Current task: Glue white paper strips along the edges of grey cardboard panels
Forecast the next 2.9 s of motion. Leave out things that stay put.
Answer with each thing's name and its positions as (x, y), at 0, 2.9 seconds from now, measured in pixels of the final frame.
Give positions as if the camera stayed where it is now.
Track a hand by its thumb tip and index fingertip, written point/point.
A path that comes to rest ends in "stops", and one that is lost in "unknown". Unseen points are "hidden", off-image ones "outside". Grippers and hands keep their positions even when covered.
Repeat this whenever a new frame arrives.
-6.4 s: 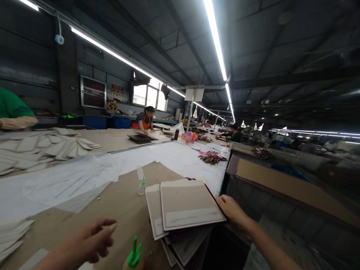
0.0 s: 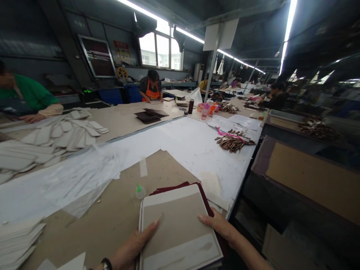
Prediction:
stack of maroon and grey panels: (180, 234) (186, 159)
left hand: (161, 219)/(167, 222) (174, 161)/(170, 155)
right hand: (201, 216)/(196, 210) (202, 164)/(199, 156)

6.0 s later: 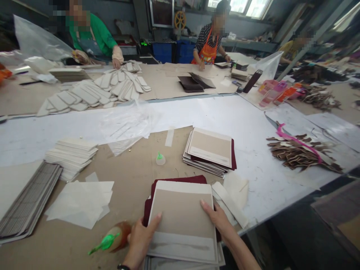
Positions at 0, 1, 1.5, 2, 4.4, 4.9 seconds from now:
stack of maroon and grey panels: (181, 221) (193, 213) (188, 215) (187, 207) (206, 146) (205, 145)
right hand: (204, 201)/(202, 201) (221, 208)/(218, 191) unknown

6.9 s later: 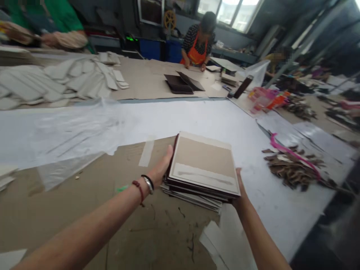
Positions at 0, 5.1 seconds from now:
stack of maroon and grey panels: (204, 165) (208, 176)
left hand: (172, 148)/(188, 156) (190, 154)/(192, 146)
right hand: (237, 169)/(217, 167) (250, 152)/(222, 148)

